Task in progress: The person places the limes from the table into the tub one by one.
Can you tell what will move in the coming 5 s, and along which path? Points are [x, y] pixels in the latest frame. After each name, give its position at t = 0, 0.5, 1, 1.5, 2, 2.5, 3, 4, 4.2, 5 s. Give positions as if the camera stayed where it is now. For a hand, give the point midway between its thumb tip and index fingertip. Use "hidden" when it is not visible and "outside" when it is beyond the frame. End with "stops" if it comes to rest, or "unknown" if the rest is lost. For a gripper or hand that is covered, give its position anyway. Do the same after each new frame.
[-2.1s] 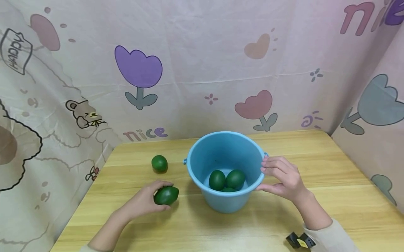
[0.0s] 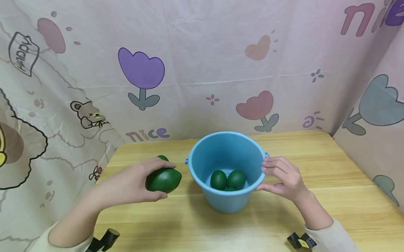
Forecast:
green lime: [164, 181] [169, 168] [178, 160] [196, 152] [210, 149] [214, 186] stops
left hand: [167, 184] [171, 172] [181, 163] [196, 156] [211, 151] [216, 139] [208, 140] [190, 137] [187, 136] [175, 140]

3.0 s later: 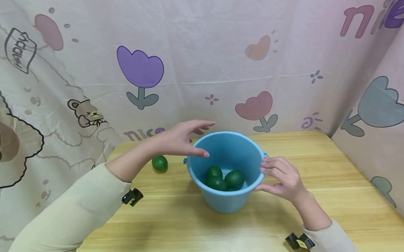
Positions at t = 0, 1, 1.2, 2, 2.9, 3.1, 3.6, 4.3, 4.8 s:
left hand: [208, 140] [189, 136] [186, 136] [174, 139] [166, 141] [165, 142] [161, 142] [162, 146] [160, 153]

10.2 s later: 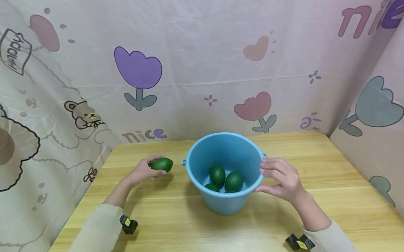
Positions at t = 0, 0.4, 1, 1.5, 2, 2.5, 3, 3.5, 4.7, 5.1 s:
green lime: [162, 165] [162, 167] [162, 168] [162, 168] [162, 168] [162, 168] [162, 166] [163, 162] [178, 153] [188, 150]
left hand: [160, 166] [159, 168] [160, 169] [161, 169] [161, 170] [161, 169] [161, 167] [163, 163] [178, 154] [188, 150]

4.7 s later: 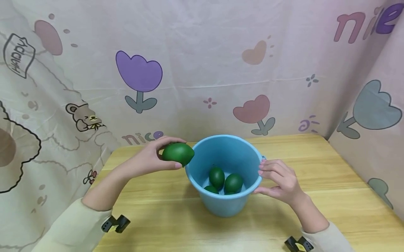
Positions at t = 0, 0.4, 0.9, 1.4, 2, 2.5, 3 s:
green lime: [178, 154] [187, 150] [197, 151] [207, 153] [238, 179] stops
left hand: [178, 155] [187, 152] [198, 153] [208, 155] [209, 153] [206, 157] [200, 158]

